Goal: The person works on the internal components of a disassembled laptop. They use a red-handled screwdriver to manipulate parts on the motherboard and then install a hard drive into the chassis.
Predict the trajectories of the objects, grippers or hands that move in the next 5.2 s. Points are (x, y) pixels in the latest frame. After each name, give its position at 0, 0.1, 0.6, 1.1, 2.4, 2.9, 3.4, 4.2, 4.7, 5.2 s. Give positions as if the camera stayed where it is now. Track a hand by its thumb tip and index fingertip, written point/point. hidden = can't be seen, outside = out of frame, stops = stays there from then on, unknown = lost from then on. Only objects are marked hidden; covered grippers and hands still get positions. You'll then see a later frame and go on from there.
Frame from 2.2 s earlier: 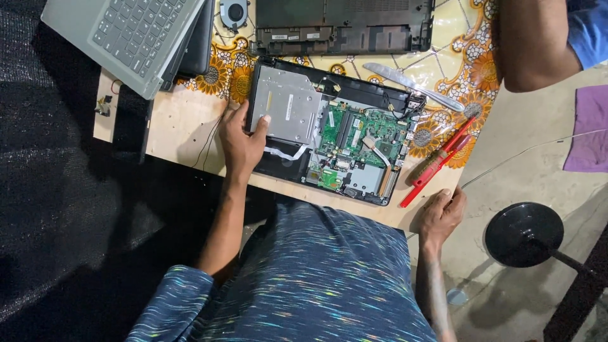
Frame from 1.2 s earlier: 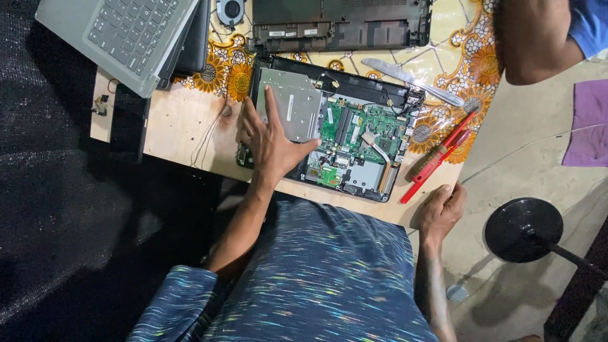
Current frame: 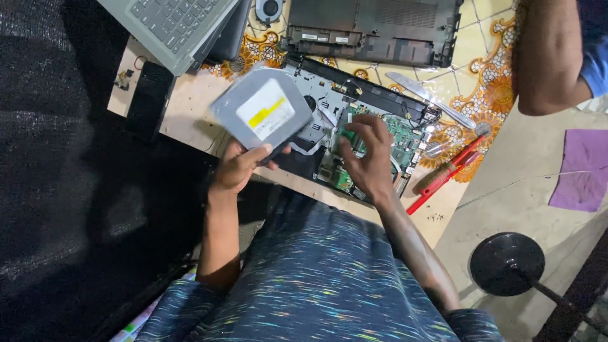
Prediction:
silver laptop optical drive: (261, 111) (271, 114) (274, 100) (299, 107) (311, 103) (310, 102) (303, 105) (305, 118) (304, 99) (304, 85)
left hand: (269, 147)/(271, 120) (271, 150)/(273, 130) (249, 96)/(257, 86) (276, 95)/(277, 76) (288, 80)/(281, 65) (281, 80)/(284, 60) (281, 84)/(285, 63) (278, 92)/(280, 74) (279, 79)/(284, 77) (277, 88)/(273, 75)
right hand: (344, 139)/(344, 128) (359, 139)/(359, 130) (452, 194)/(465, 189) (443, 198)/(462, 193) stops

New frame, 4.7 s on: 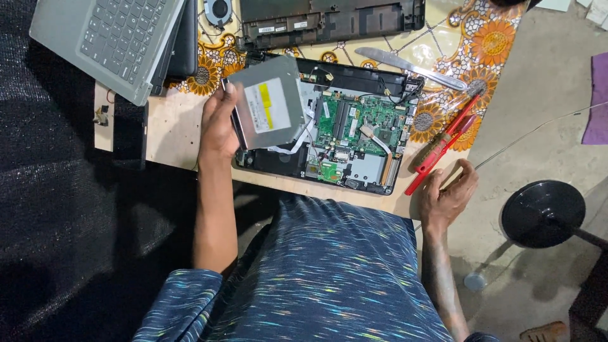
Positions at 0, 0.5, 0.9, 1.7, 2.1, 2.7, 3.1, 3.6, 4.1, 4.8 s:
silver laptop optical drive: (265, 103) (259, 89) (278, 96) (278, 104) (269, 97) (276, 95) (280, 92) (284, 88) (283, 86) (183, 75)
left hand: (232, 89)/(239, 84) (233, 99)/(224, 87) (258, 113)/(252, 113) (248, 129)/(234, 100) (243, 120)/(231, 94) (253, 120)/(238, 90) (254, 116)/(241, 89) (254, 110)/(243, 84) (256, 110)/(242, 85) (176, 114)/(160, 91)

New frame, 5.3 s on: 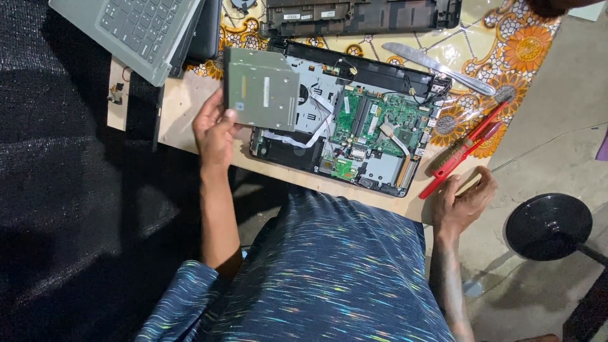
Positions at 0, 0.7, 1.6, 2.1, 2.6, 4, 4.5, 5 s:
silver laptop optical drive: (261, 89) (280, 91) (291, 92) (285, 91) (280, 80) (275, 121) (284, 102) (287, 96)
left hand: (231, 113)/(221, 90) (252, 110)/(242, 88) (263, 112)/(252, 90) (254, 109)/(246, 85) (247, 102)/(240, 80) (256, 117)/(254, 117) (247, 113)/(261, 104) (263, 111)/(249, 74)

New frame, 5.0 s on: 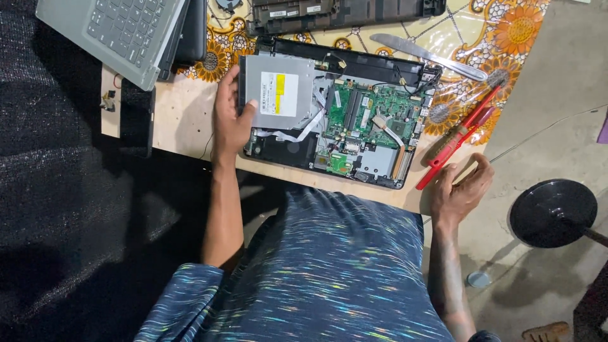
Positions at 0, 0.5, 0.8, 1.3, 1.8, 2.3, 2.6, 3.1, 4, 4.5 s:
silver laptop optical drive: (276, 92) (277, 94) (276, 94) (279, 93) (280, 92) (284, 93) (275, 95) (261, 84) (273, 97) (279, 95)
left hand: (253, 108)/(236, 72) (253, 107)/(241, 73) (248, 104)/(238, 72) (247, 104)/(235, 78) (248, 102)/(238, 80) (254, 96)/(242, 77) (246, 98)/(242, 81) (221, 98)/(216, 78) (249, 108)/(242, 87) (247, 100)/(247, 86)
right hand: (454, 168)/(476, 158) (453, 168)/(475, 157) (453, 168)/(474, 158) (370, 124)/(379, 109) (318, 108)/(325, 101) (323, 114)/(327, 111) (323, 113)/(328, 110) (294, 93)/(306, 53) (292, 126)/(293, 130) (306, 125)/(295, 125)

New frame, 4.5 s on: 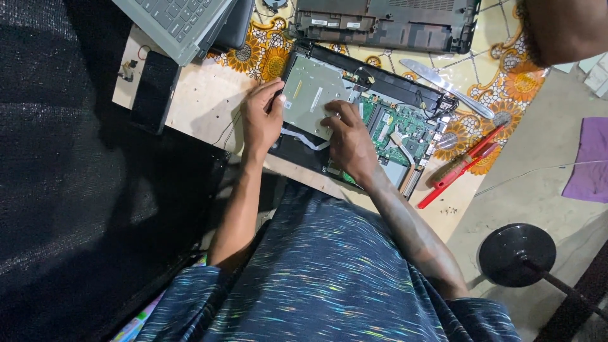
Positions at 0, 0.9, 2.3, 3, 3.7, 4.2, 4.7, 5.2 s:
right hand: (332, 128)/(323, 126) (350, 126)/(359, 108) (360, 129)/(364, 126) (350, 127)/(357, 132) (346, 129)/(347, 122) (352, 130)/(350, 121) (478, 176)/(486, 170) (467, 186)/(487, 184)

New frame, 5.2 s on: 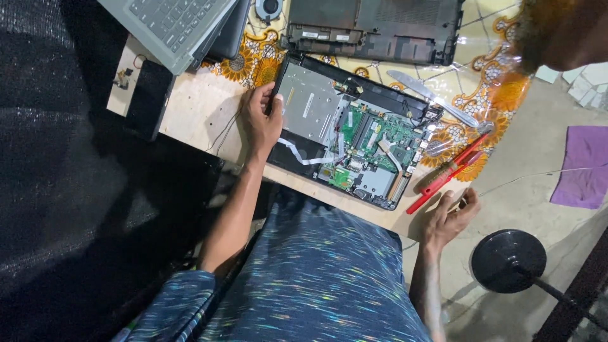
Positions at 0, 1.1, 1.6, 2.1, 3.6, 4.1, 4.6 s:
silver laptop optical drive: (306, 102) (305, 103) (303, 102) (299, 107) (282, 93) stops
black laptop bottom cover: (374, 21) (374, 21) (374, 21) (368, 3) (467, 31) (476, 7) outside
left hand: (276, 97)/(273, 85) (276, 96)/(272, 83) (273, 96)/(267, 87) (269, 103)/(264, 93) (351, 180)/(370, 107) (354, 200)/(382, 152) (273, 119)/(279, 108)
right hand: (452, 191)/(470, 190) (456, 190)/(469, 188) (454, 144)/(464, 138) (425, 53)/(458, 36) (491, 206)/(508, 213) (503, 170)/(513, 174) (511, 27)/(513, 37)

